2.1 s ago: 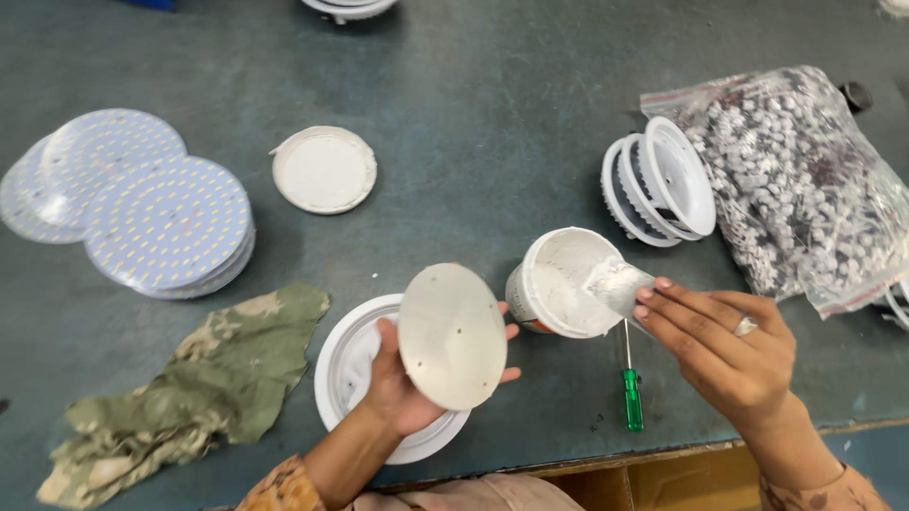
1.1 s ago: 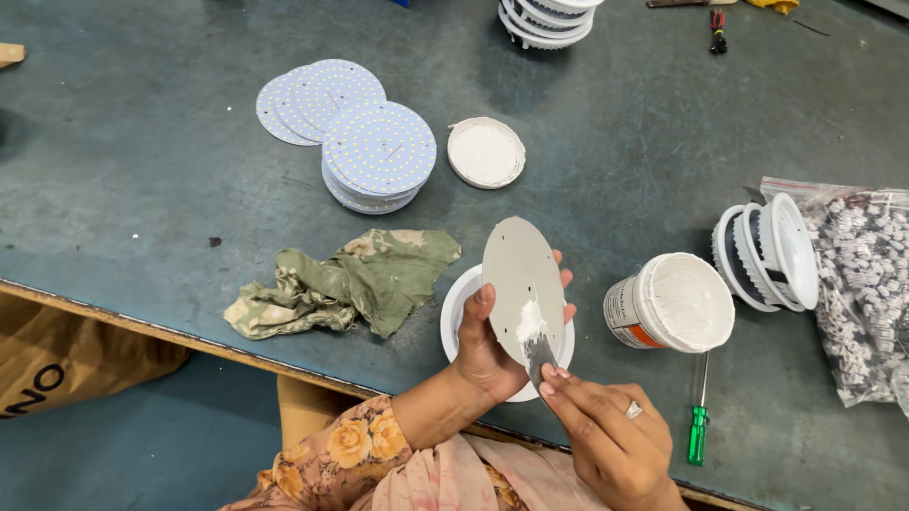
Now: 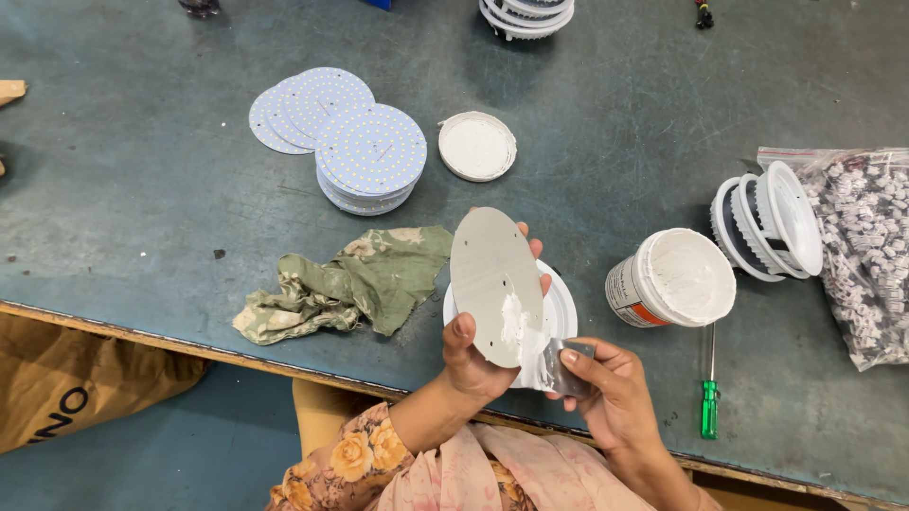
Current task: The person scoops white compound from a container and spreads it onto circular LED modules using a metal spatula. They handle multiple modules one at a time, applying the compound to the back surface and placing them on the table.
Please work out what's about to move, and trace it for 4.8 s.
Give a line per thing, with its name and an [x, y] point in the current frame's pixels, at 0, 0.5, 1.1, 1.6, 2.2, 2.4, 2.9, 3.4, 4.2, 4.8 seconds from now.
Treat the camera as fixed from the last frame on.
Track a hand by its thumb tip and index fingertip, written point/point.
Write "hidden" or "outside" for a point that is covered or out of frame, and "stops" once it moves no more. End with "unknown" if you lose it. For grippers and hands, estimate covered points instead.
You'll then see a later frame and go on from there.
metal spatula: [557, 365] [552, 303] [539, 311] [531, 322] [534, 294] [526, 312] [532, 335] [571, 271] [521, 281] [540, 250]
round LED module: [496, 287] [493, 282] [500, 289] [503, 286] [503, 282] [493, 279] [489, 270] [513, 298] stops
left hand: [465, 319]/[492, 225] [448, 294]/[507, 231] [479, 322]/[493, 231] [495, 320]/[484, 224] [477, 302]/[504, 236] [473, 296]/[485, 229] [475, 292]/[472, 224] [476, 317]/[505, 229] [487, 319]/[501, 236] [485, 319]/[514, 242]
right hand: [571, 355]/[557, 353] [591, 326]/[591, 317] [579, 333]/[569, 314] [568, 347]/[555, 330] [577, 312]/[566, 298] [568, 329]/[556, 314] [574, 354]/[563, 337] [595, 287]/[595, 267] [543, 312]/[542, 291] [562, 280]/[561, 254]

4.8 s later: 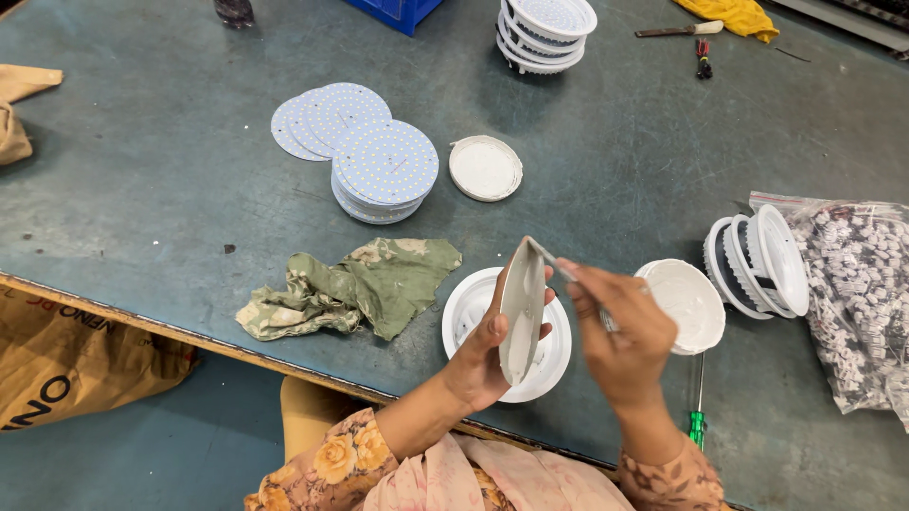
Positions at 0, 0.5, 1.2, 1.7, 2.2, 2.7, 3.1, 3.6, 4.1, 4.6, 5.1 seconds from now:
metal spatula: [551, 261] [562, 268] [554, 266] [555, 275] [529, 334] [548, 294] [533, 330] [531, 300] [524, 293] [512, 340] [526, 296]
round LED module: [521, 309] [513, 307] [515, 314] [512, 311] [501, 294] [504, 297] [480, 292] [492, 296] [487, 301] [474, 292] [492, 300]
left hand: [496, 323]/[524, 255] [483, 316]/[526, 261] [489, 329]/[519, 254] [473, 299]/[529, 267] [463, 270]/[510, 240] [456, 274]/[511, 227] [416, 247]/[493, 225] [444, 257]/[510, 228] [437, 257]/[504, 230] [428, 255]/[471, 232] [449, 269]/[491, 235]
right hand: [570, 291]/[571, 266] [586, 291]/[584, 272] [571, 289]/[574, 273] [586, 301]/[578, 283] [557, 360]/[548, 347] [572, 318]/[568, 307] [558, 363]/[538, 348] [567, 325]/[558, 314] [556, 316]/[548, 305] [543, 366]/[530, 350] [562, 313]/[549, 295]

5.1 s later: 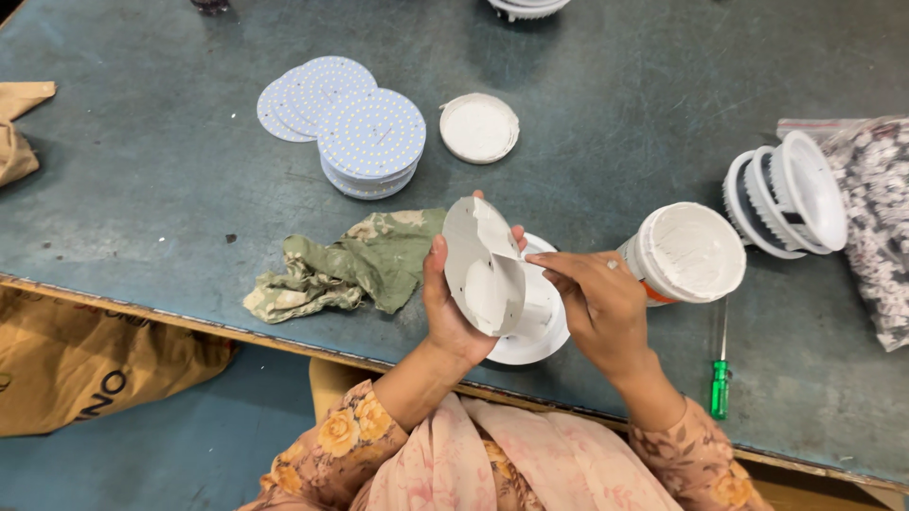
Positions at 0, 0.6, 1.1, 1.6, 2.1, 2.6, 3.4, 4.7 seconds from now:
metal spatula: [517, 260] [529, 316] [523, 324] [693, 251] [709, 224] [651, 249] [662, 256] [545, 248]
round LED module: [483, 267] [468, 259] [457, 262] [485, 274] [447, 281] [430, 284] [452, 285] [508, 282]
left hand: [432, 239]/[478, 199] [413, 234]/[457, 193] [395, 238]/[446, 195] [422, 246]/[491, 213] [385, 254]/[461, 229] [365, 261]/[443, 233] [388, 256]/[467, 233] [460, 265]/[508, 205]
right hand: [557, 273]/[540, 256] [569, 333]/[552, 322] [571, 344]/[545, 336] [727, 275]/[721, 253] [711, 236]/[707, 220] [672, 258]/[651, 246] [692, 261]/[677, 250] [586, 275]/[568, 248]

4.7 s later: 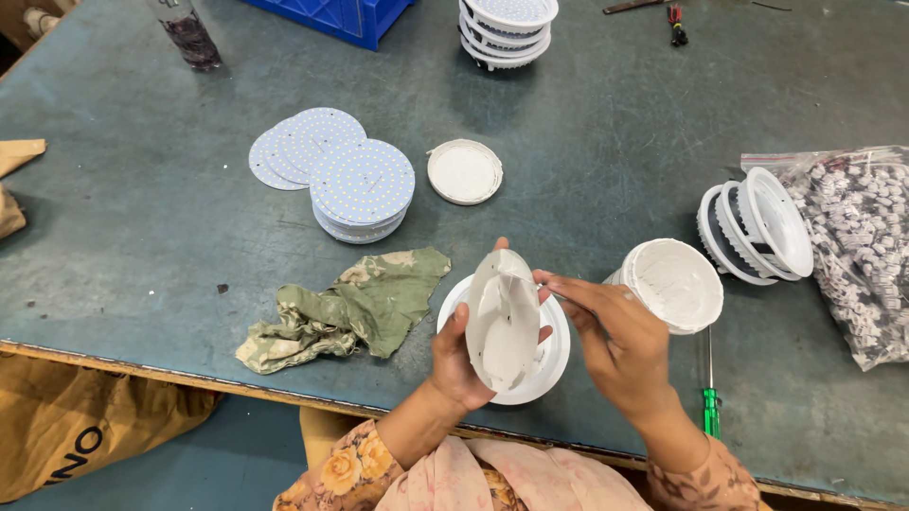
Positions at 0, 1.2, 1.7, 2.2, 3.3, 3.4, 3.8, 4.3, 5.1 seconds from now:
metal spatula: [537, 285] [514, 280] [519, 307] [484, 351] [469, 309] [468, 321] [480, 280] [474, 334] [519, 307]
round LED module: [503, 319] [498, 313] [489, 310] [481, 317] [477, 304] [474, 304] [480, 314] [468, 297] [473, 304]
left hand: [456, 305]/[499, 243] [464, 308]/[494, 237] [445, 298]/[483, 234] [433, 304]/[475, 235] [435, 321]/[460, 236] [429, 321]/[456, 235] [439, 324]/[470, 233] [419, 303]/[450, 226] [401, 285]/[479, 226]
right hand: [578, 310]/[559, 286] [553, 304]/[539, 285] [567, 326]/[549, 309] [540, 360]/[518, 348] [496, 347]/[484, 331] [500, 361]/[490, 345] [530, 305]/[511, 288] [515, 361]/[501, 354] [565, 332]/[555, 315]

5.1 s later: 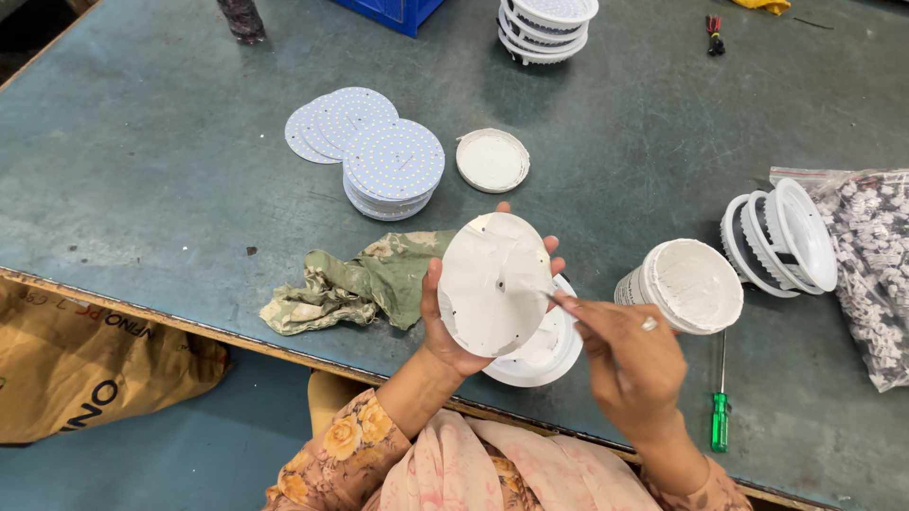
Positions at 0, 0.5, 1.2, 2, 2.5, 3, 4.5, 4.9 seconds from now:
metal spatula: [540, 291] [673, 340] [615, 346] [875, 367] [797, 404] [792, 415] [817, 418] [855, 434]
round LED module: [494, 284] [533, 316] [526, 325] [526, 325] [541, 326] [637, 138] [659, 55] [659, 55]
white round lamp housing: [523, 325] [523, 325] [523, 325] [523, 325] [538, 329] [637, 137] [660, 54] [660, 54]
white round lamp housing: [805, 234] [805, 234] [805, 234] [805, 234] [805, 234] [805, 234] [636, 177] [627, 186]
stack of white lamp housings: [758, 244] [758, 244] [758, 244] [758, 244] [758, 244] [758, 244] [626, 215] [607, 197]
left hand: [426, 259]/[505, 210] [562, 366]/[575, 292] [473, 310]/[469, 268] [384, 304]/[369, 270] [475, 338]/[477, 329] [615, 169]/[617, 173] [593, 237]/[591, 230] [594, 247]/[616, 216]
right hand: [583, 319]/[576, 300] [703, 357]/[704, 347] [647, 346]/[633, 333] outside [822, 420]/[812, 406] [823, 426]/[812, 414] [845, 434]/[843, 430] [885, 454]/[876, 438]

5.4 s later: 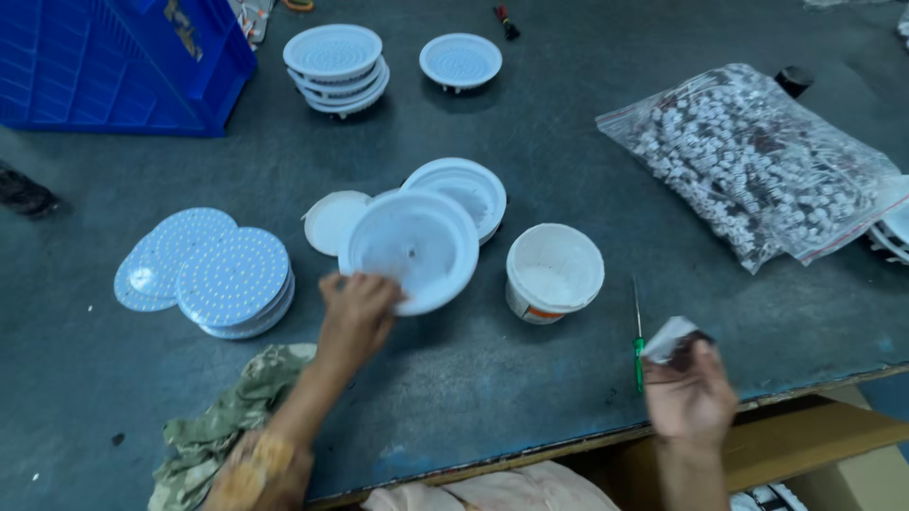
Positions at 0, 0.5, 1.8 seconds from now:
metal spatula: [676, 345] [446, 379] [396, 350]
white round lamp housing: [409, 251] [423, 353] [373, 313]
left hand: [390, 312]/[400, 299] [386, 420]/[371, 388] [201, 408]/[183, 378]
right hand: [699, 346]/[700, 339] [471, 398]/[451, 384] [276, 411]/[253, 361]

